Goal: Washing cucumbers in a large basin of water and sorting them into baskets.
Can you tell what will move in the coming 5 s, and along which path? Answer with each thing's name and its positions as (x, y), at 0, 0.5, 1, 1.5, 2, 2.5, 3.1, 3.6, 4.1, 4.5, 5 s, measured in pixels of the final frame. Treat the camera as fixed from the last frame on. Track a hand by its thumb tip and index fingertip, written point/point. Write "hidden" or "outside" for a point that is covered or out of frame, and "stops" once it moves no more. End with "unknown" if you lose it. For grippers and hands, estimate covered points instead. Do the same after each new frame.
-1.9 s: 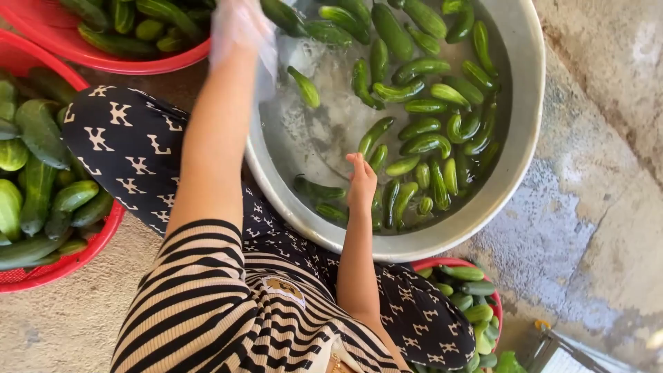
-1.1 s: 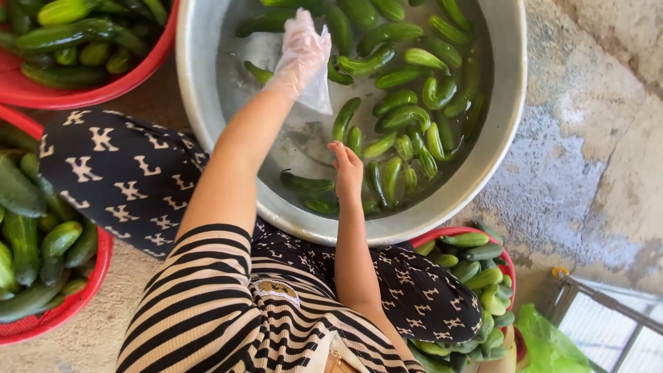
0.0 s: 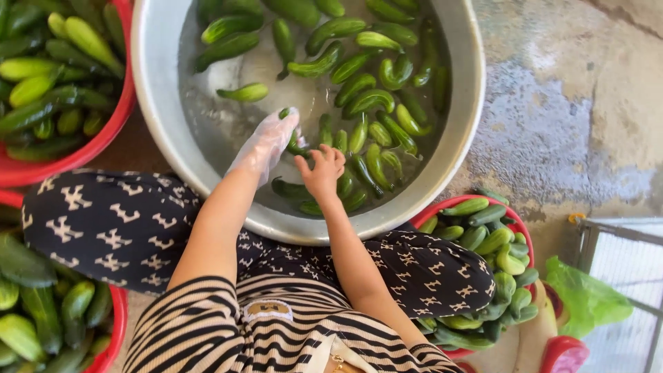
curved dark green cucumber: (291, 138) (291, 137) (292, 136) (304, 139) (295, 144) (297, 140) (295, 141) (289, 128) (285, 146) (285, 140) (289, 115)
left hand: (298, 113)/(299, 116) (290, 140)/(279, 130) (299, 112)/(295, 118) (306, 118)/(303, 131) (299, 154)/(298, 142) (300, 107)/(299, 117) (296, 157)/(299, 140) (286, 102)/(291, 106) (273, 127)/(277, 129) (283, 132)/(277, 123) (266, 96)/(277, 96)
right hand: (298, 158)/(311, 155) (297, 167)/(308, 160) (301, 154)/(312, 158) (304, 152)/(316, 156) (298, 161)/(310, 166) (312, 152)/(319, 160) (300, 159)/(312, 160) (310, 151)/(312, 152) (295, 164)/(303, 159) (295, 167)/(302, 160) (304, 154)/(310, 143)

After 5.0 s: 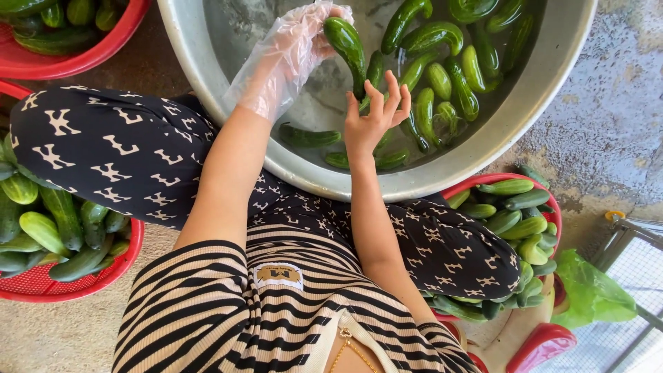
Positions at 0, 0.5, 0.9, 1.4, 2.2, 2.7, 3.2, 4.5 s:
curved dark green cucumber: (349, 50) (345, 56) (321, 54) (322, 90) outside outside stops
short green cucumber: outside outside outside outside outside outside outside (400, 54)
left hand: (324, 13)/(338, 16) (344, 23)/(359, 30) (327, 67)/(318, 45) (347, 48)/(322, 54) outside outside outside (388, 66)/(399, 45)
right hand: (351, 97)/(362, 87) (343, 91)/(349, 92) (338, 101)/(343, 104) (333, 114)/(339, 112) (368, 133)/(365, 129) outside (487, 52)/(510, 35) (406, 74)/(422, 68)

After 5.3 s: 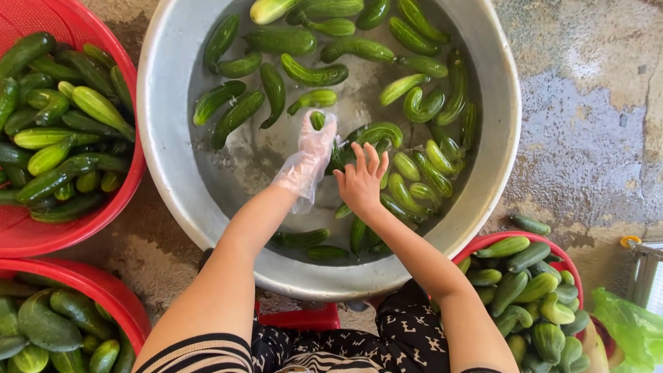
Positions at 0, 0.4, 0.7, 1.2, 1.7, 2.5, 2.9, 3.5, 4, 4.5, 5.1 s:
short green cucumber: (326, 140) (333, 142) (338, 157) (328, 152) (302, 150) (305, 149) (322, 176) (326, 163) (353, 175) (364, 182) (355, 176)
left hand: (337, 118)/(321, 111) (329, 124)/(321, 123) (334, 118)/(319, 132) (325, 121)/(316, 127) (302, 121)/(298, 129) (313, 123)/(296, 128) (307, 107)/(308, 114) (315, 164)/(316, 155) (320, 115)/(316, 126) (330, 158)/(317, 164) (308, 124)/(300, 134)
right hand: (335, 168)/(348, 173) (337, 170)/(349, 172) (336, 177)/(347, 178) (334, 170)/(347, 173) (323, 204)/(332, 189) (322, 171)/(333, 168) (328, 171)/(328, 179) (318, 180)/(331, 178) (325, 170)/(335, 174) (331, 193)/(343, 186) (323, 190)/(340, 189)

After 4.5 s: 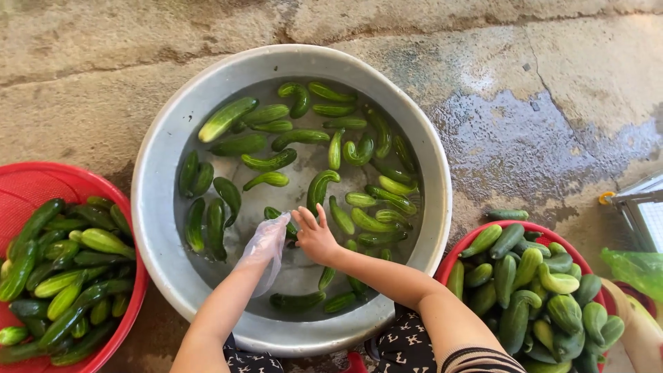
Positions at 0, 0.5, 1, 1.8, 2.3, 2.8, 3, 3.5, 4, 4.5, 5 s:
short green cucumber: (282, 222) (274, 225) (274, 219) (264, 212) (181, 202) hidden hidden hidden hidden hidden hidden
dark cucumber with tapered tip: (228, 196) (228, 196) (228, 196) (228, 196) (228, 196) (228, 196) (228, 196) (228, 196) (228, 196) (243, 201) (257, 206)
left hand: (288, 214)/(283, 225) (260, 195)/(259, 205) (263, 196)/(270, 206) (249, 198)/(267, 206) (151, 194)/(176, 189) (29, 296)/(14, 302) (70, 248)/(33, 248) (100, 320)/(89, 270) outside (264, 196)/(243, 186) (252, 190)/(268, 205)
right hand: (299, 244)/(304, 233) (288, 244)/(302, 237) (285, 240)/(296, 229) (289, 242)/(295, 232) (294, 245)/(298, 235) (298, 247)/(301, 239) (294, 246)/(296, 238) (293, 245)/(295, 238) (293, 243)/(295, 235) (293, 237)/(296, 230) (291, 233)/(296, 226)

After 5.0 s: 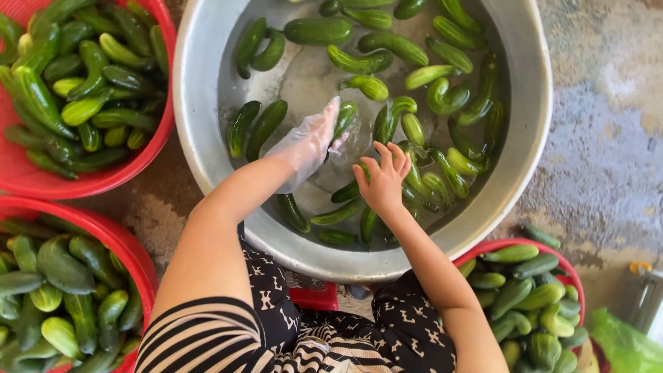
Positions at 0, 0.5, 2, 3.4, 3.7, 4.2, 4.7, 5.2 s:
dark cucumber with tapered tip: (343, 120) (350, 124) (339, 146) (348, 132) (348, 134) (348, 139) (343, 160) (350, 146)
left hand: (344, 98)/(345, 122) (337, 103)/(362, 120) (339, 153)/(340, 113) (358, 129)/(344, 124) (351, 92)/(355, 121) (337, 106)/(347, 122) (338, 163)/(336, 154) (347, 163)/(345, 148)
right hand: (356, 165)/(364, 161) (350, 163)/(355, 165) (346, 169)/(364, 171) (350, 160)/(368, 164) (350, 161)/(369, 162) (366, 151)/(379, 152) (354, 163)/(362, 161) (369, 152)/(377, 149)

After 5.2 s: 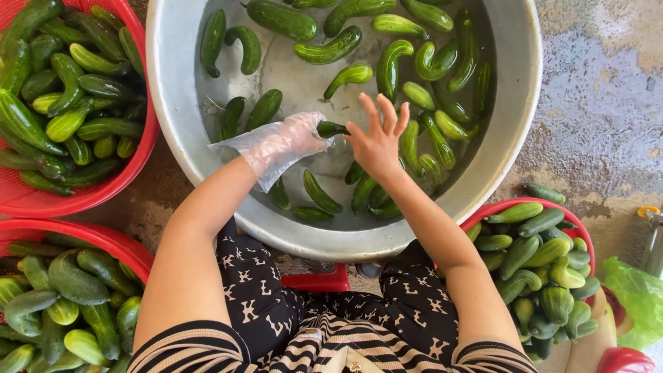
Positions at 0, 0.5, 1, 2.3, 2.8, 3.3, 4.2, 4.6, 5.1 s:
dark cucumber with tapered tip: (326, 128) (321, 123) (323, 126) (119, 110) hidden hidden hidden hidden hidden
long dark green cucumber: (263, 110) (263, 110) (263, 110) (263, 110) (263, 110) (263, 110) (300, 100) (310, 123) (302, 129)
left hand: (327, 147)/(323, 132) (320, 109)/(319, 115) (307, 126)/(297, 102) (75, 94)/(131, 104) (3, 149)/outside (198, 30)/(193, 37) (294, 99)/(303, 83) (313, 105)/(318, 116) (287, 78)/(295, 93)
right hand: (344, 132)/(351, 128) (349, 130)/(360, 128) (332, 148)/(347, 143) (347, 178)/(348, 173) (342, 192)/(341, 185) (331, 188)/(333, 180) (325, 175)/(331, 164) (320, 161)/(337, 146) (326, 152)/(327, 161)

